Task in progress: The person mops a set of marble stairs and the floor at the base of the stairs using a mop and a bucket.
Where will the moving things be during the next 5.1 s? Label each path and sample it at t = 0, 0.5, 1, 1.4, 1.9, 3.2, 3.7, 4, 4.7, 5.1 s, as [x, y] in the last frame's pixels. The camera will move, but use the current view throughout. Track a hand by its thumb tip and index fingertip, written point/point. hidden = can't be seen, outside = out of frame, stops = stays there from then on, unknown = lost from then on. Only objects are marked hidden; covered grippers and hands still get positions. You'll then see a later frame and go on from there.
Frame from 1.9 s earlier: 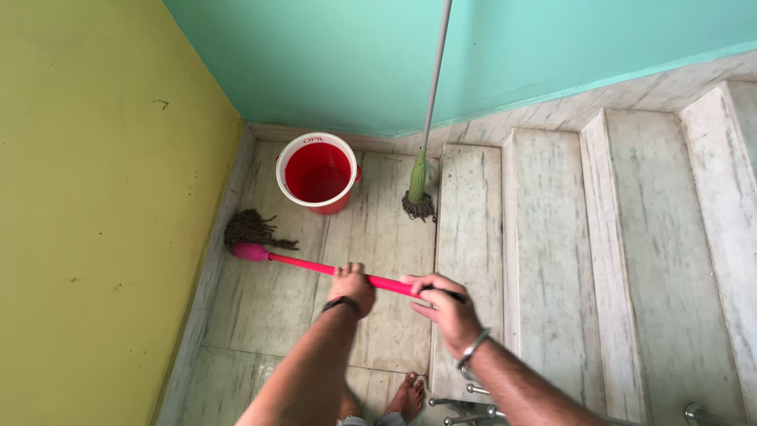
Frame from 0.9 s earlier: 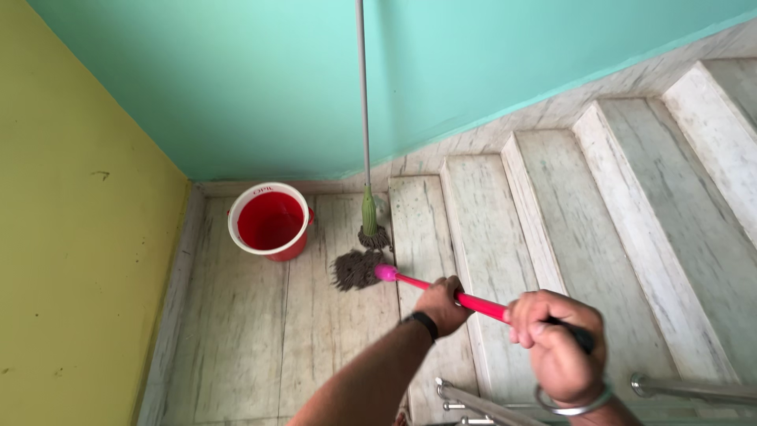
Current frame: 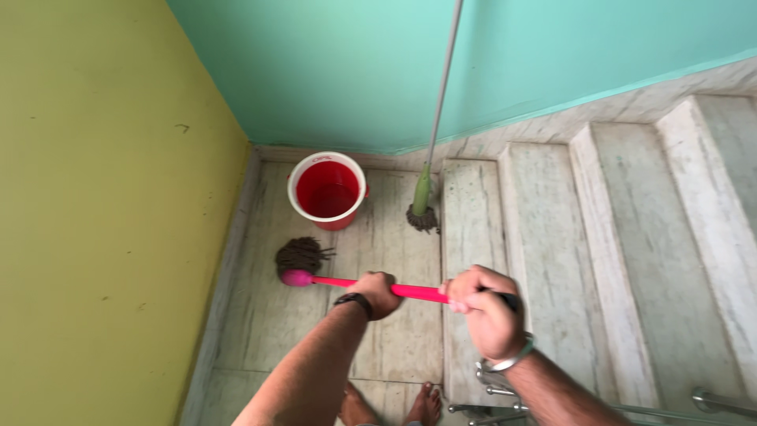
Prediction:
pink-handled string mop: [337, 282] [320, 285] [421, 274] [431, 289] [343, 313] [393, 343] [346, 379] [293, 376] outside outside
left hand: [403, 295]/[395, 294] [376, 292]/[380, 291] [477, 305]/[483, 306] [465, 343]/[461, 341] [382, 344]/[377, 338] [439, 375]/[446, 376] outside/[382, 422] [346, 410]/[346, 408] [330, 419]/[335, 422] outside
right hand: [474, 298]/[473, 304] [439, 301]/[436, 311] [575, 337]/[576, 350] [485, 394]/[493, 407] [373, 425]/[381, 425] outside outside outside outside outside

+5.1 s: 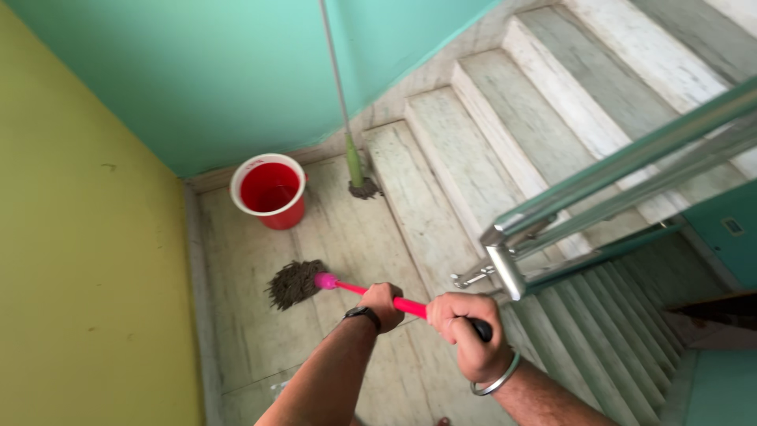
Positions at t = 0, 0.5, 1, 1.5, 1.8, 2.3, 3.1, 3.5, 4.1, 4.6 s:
pink-handled string mop: [351, 288] [402, 297] [351, 310] [258, 335] [271, 341] [351, 349] [401, 340] [331, 358] [303, 372] [373, 398]
left hand: [395, 308]/[398, 309] [431, 331]/[431, 330] [387, 339]/[381, 336] [314, 343]/[305, 348] [324, 337]/[325, 337] [388, 357]/[390, 359] [417, 369]/[415, 365] [367, 373]/[367, 373] [352, 370]/[355, 371] [419, 410]/[421, 409]
right hand: [450, 324]/[458, 335] [482, 366]/[489, 380] [404, 363]/[409, 373] [293, 359]/[301, 373] [323, 351]/[328, 368] [433, 378]/[433, 397] [441, 419]/[448, 425] outside [390, 405]/[389, 419] outside

